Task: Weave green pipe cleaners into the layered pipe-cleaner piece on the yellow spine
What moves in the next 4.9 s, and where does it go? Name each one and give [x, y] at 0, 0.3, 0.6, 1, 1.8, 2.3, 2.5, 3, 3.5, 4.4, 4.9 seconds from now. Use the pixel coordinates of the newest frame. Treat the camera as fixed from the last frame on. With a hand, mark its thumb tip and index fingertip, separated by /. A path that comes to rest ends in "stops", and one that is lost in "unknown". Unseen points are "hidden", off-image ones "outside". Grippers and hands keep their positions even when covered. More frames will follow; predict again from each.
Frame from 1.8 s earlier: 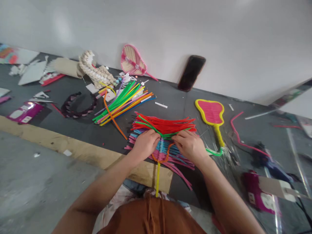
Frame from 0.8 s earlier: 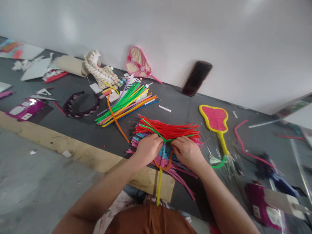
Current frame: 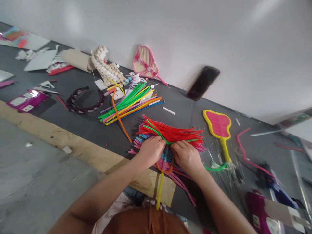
left hand: [163, 145]/[162, 148] [162, 145]/[163, 148] [163, 144]/[162, 147] [163, 144]/[162, 147] [160, 143]/[163, 144] [160, 141]/[160, 136] [161, 145]/[163, 144] [150, 131]/[146, 133] [149, 148]/[146, 146] [163, 145]/[162, 143] [161, 142]/[165, 141]
right hand: [173, 147]/[172, 150] [173, 146]/[172, 150] [176, 148]/[173, 150] [176, 149]/[174, 150] [174, 150]/[173, 148] [175, 147]/[175, 149] [172, 146]/[173, 148] [174, 149]/[173, 149] [207, 151]/[201, 150] [180, 162]/[177, 155] [178, 149]/[175, 142]

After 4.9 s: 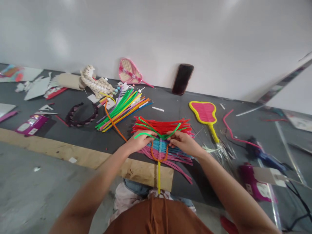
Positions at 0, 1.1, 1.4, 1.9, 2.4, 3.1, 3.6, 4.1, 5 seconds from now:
left hand: [153, 138]/[157, 137] [156, 137]/[157, 139] [156, 137]/[155, 138] [159, 136]/[158, 136] [160, 136]/[158, 140] [157, 137]/[156, 140] [157, 135]/[156, 139] [159, 133]/[159, 134] [159, 131]/[157, 136]
right hand: [169, 140]/[166, 135] [167, 137]/[167, 137] [165, 139]/[167, 138] [164, 136]/[165, 136] [164, 136]/[163, 135] [165, 135]/[165, 136] [165, 136]/[164, 138] [165, 135]/[163, 137] [167, 131]/[165, 132]

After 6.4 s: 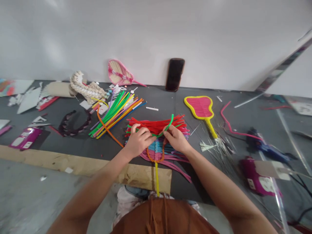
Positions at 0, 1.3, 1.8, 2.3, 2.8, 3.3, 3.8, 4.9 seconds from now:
bent orange pipe cleaner: [105, 128] [105, 128] [105, 128] [105, 128] [105, 128] [105, 128] [105, 128] [91, 133]
left hand: [153, 137]/[156, 138] [152, 139]/[154, 139] [153, 139]/[152, 139] [151, 144]/[155, 140] [150, 144]/[156, 139] [151, 144]/[156, 138] [120, 127]/[126, 123] [88, 101]/[90, 103]
right hand: [163, 132]/[163, 133] [164, 140]/[159, 140] [164, 140]/[160, 141] [164, 142]/[157, 139] [167, 139]/[159, 137] [158, 147]/[158, 134] [159, 146]/[157, 135] [161, 155]/[155, 150]

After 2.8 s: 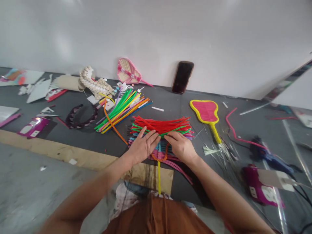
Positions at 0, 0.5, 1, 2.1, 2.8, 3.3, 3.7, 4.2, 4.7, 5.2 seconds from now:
green pipe cleaner: hidden hidden hidden [96, 87] [97, 61] [165, 152] [175, 141] [170, 138] [168, 138] [166, 137]
bent orange pipe cleaner: [112, 125] [112, 125] [112, 125] [99, 127] [111, 118] stops
left hand: [154, 143]/[160, 139] [154, 143]/[159, 138] [126, 124]/[132, 120] [97, 96]/[98, 98] [100, 85]/[99, 84] [152, 152]/[156, 151] [158, 143]/[159, 142] [157, 139]/[157, 141] [157, 140]/[156, 142] [155, 140]/[155, 143]
right hand: [171, 140]/[162, 137] [161, 147]/[161, 134] [162, 146]/[161, 135] [165, 154]/[159, 149] [169, 154]/[162, 149] [180, 155]/[170, 152] [174, 142]/[171, 141] [171, 139]/[170, 140] [169, 140]/[169, 142] [168, 141]/[168, 142]

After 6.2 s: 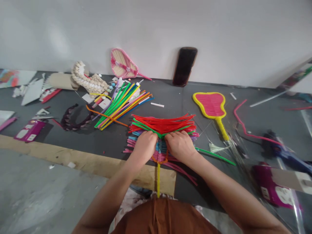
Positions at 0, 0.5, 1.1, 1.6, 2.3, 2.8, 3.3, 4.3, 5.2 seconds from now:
left hand: [154, 139]/[155, 143] [155, 139]/[155, 142] [153, 140]/[156, 140] [145, 136]/[149, 136] [137, 140]/[135, 129] [142, 139]/[145, 134] [150, 142]/[153, 141] [156, 140]/[155, 141] [158, 137]/[157, 137]
right hand: [167, 139]/[168, 141] [167, 140]/[167, 141] [167, 139]/[166, 140] [161, 154]/[159, 153] [190, 141]/[188, 142] [190, 143]/[188, 147] [175, 139]/[173, 135] [165, 137]/[165, 139] [165, 136]/[164, 137]

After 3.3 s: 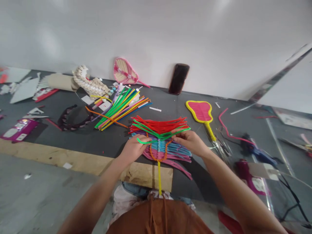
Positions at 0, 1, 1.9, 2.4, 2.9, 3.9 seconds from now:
green pipe cleaner: [160, 138] [160, 138] [160, 137] [160, 136] [160, 136] [162, 131]
left hand: [149, 142]/[152, 141] [155, 140]/[154, 142] [156, 138]/[156, 138] [157, 136]/[157, 136] [157, 135]/[156, 137] [158, 132]/[156, 137]
right hand: [173, 138]/[171, 135] [163, 138]/[163, 140] [163, 137]/[162, 138] [162, 136]/[163, 138] [161, 136]/[163, 137] [166, 131]/[160, 125]

